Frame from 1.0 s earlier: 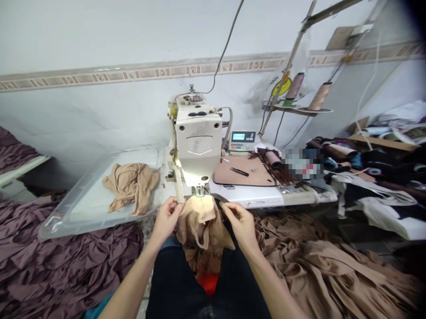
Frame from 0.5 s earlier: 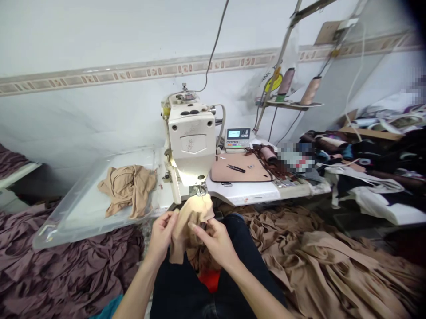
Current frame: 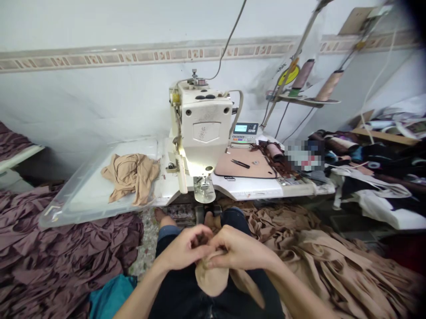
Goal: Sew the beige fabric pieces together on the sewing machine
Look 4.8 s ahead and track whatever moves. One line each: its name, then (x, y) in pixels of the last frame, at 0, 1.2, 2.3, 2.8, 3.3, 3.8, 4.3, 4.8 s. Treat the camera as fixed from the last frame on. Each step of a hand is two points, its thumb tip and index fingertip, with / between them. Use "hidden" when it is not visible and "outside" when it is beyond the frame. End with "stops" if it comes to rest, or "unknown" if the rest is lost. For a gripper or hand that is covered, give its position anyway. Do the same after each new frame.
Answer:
beige fabric garment: (214, 273) (207, 223) (220, 223) hidden hidden hidden hidden hidden
beige fabric garment: hidden hidden (127, 187) (149, 203) (207, 235) (213, 260) (207, 245) (210, 239)
left hand: (209, 246)/(207, 242) (198, 198)/(193, 202) (141, 201)/(138, 201) (171, 203)/(172, 201) (200, 227)/(202, 217) (207, 246)/(206, 253) (201, 228)/(205, 229) (195, 214)/(200, 219)
right hand: (207, 262)/(227, 264) (214, 196)/(216, 204) (240, 225)/(240, 235) unknown

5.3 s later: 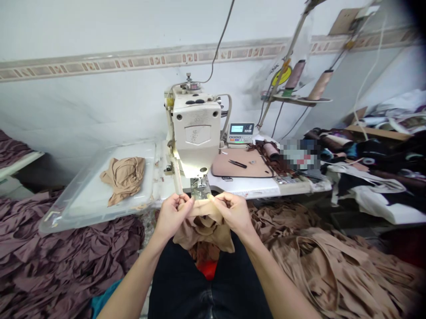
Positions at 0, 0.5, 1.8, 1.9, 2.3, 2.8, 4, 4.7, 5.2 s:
beige fabric garment: (205, 225) (208, 213) (199, 245) (207, 262) (209, 268) (204, 241) (207, 213) (217, 228) (276, 250)
beige fabric garment: hidden hidden hidden hidden hidden hidden hidden (123, 178) (157, 214)
left hand: (194, 199)/(189, 204) (196, 185)/(190, 185) (185, 222)/(182, 229) (187, 224)/(186, 227) (206, 247)/(200, 257) (194, 224)/(199, 223) (186, 187)/(185, 188) (126, 196)/(130, 196) (157, 204)/(154, 205)
right hand: (211, 197)/(214, 207) (214, 185)/(220, 197) (197, 234)/(214, 241) (197, 248)/(219, 249) (208, 246)/(204, 247) (212, 222)/(213, 230) (223, 202)/(227, 212) (241, 233)/(243, 240) (256, 229)/(258, 233)

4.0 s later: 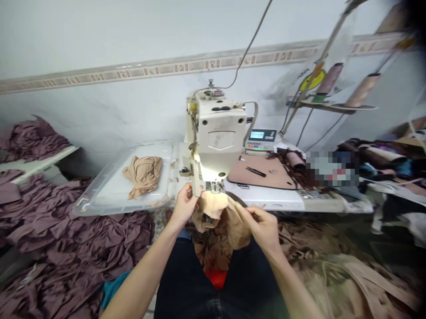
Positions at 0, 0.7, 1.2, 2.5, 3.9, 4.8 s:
beige fabric garment: (221, 218) (230, 235) (297, 269) hidden hidden hidden
beige fabric garment: hidden (143, 175) (173, 211) (228, 265) (215, 231) (222, 213)
left hand: (201, 189)/(200, 190) (144, 191)/(148, 192) (174, 202)/(170, 203) (213, 262)/(207, 270) (206, 208)/(209, 216) (214, 186)/(206, 187)
right hand: (239, 208)/(242, 220) (257, 244)/(258, 252) (275, 243)/(276, 247) (221, 262)/(221, 255) (224, 207)/(227, 219) (231, 189)/(233, 200)

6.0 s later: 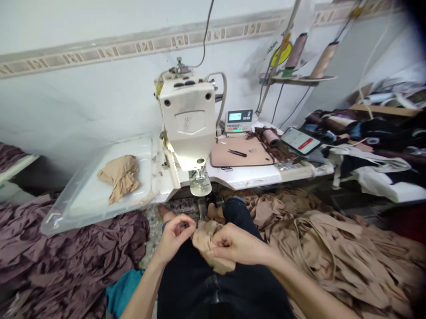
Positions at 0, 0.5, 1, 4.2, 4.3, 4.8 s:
beige fabric garment: (212, 245) (213, 244) (208, 230) hidden hidden hidden
beige fabric garment: hidden hidden hidden (223, 252) (222, 252) (207, 233)
left hand: (198, 228)/(197, 226) (202, 230)/(202, 227) (195, 214)/(199, 216) (217, 249)/(210, 261) (217, 245)/(210, 259) (201, 222)/(206, 219)
right hand: (206, 253)/(229, 252) (216, 229)/(218, 235) (213, 210)/(214, 220) (220, 262)/(220, 255) (222, 256)/(221, 250) (213, 219)/(218, 227)

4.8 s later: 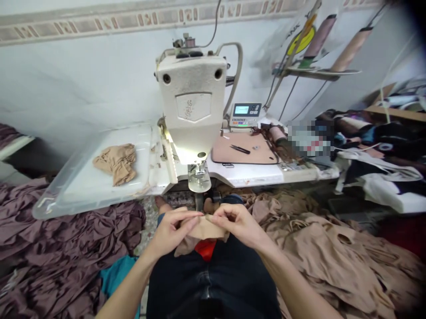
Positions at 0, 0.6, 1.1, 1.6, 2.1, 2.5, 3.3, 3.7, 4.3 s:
beige fabric garment: (202, 232) (198, 217) (201, 206) (202, 206) (189, 205) (207, 237) (204, 239) (202, 214) (204, 200)
left hand: (196, 220)/(202, 217) (192, 194)/(193, 200) (192, 177)/(185, 177) (185, 178)/(180, 179) (174, 184)/(174, 184) (188, 218)/(186, 222) (195, 220)/(200, 218) (193, 192)/(190, 197) (193, 172)/(187, 173)
right hand: (210, 218)/(214, 227) (206, 190)/(211, 199) (210, 177)/(214, 187) (216, 182)/(217, 187) (184, 213)/(186, 202) (206, 224)/(216, 235) (207, 217)/(211, 228) (209, 189)/(210, 195) (213, 174)/(214, 182)

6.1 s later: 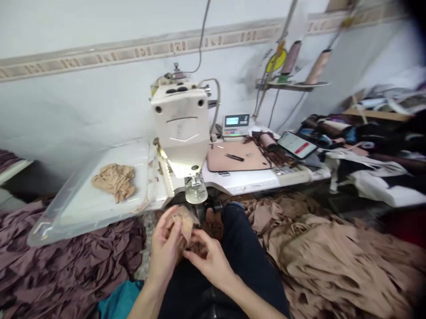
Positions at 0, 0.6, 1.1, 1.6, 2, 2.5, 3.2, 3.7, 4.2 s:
beige fabric garment: (184, 230) (188, 245) (214, 255) (195, 243) (200, 231) (199, 220) (192, 216) (187, 220) (211, 276)
right hand: (179, 254)/(182, 237) (188, 253)/(193, 252) (211, 241)/(212, 247) (205, 224)/(206, 233) (208, 203)/(208, 209) (210, 188)/(211, 196) (216, 199)/(215, 204) (189, 218)/(190, 224) (213, 277)/(224, 277)

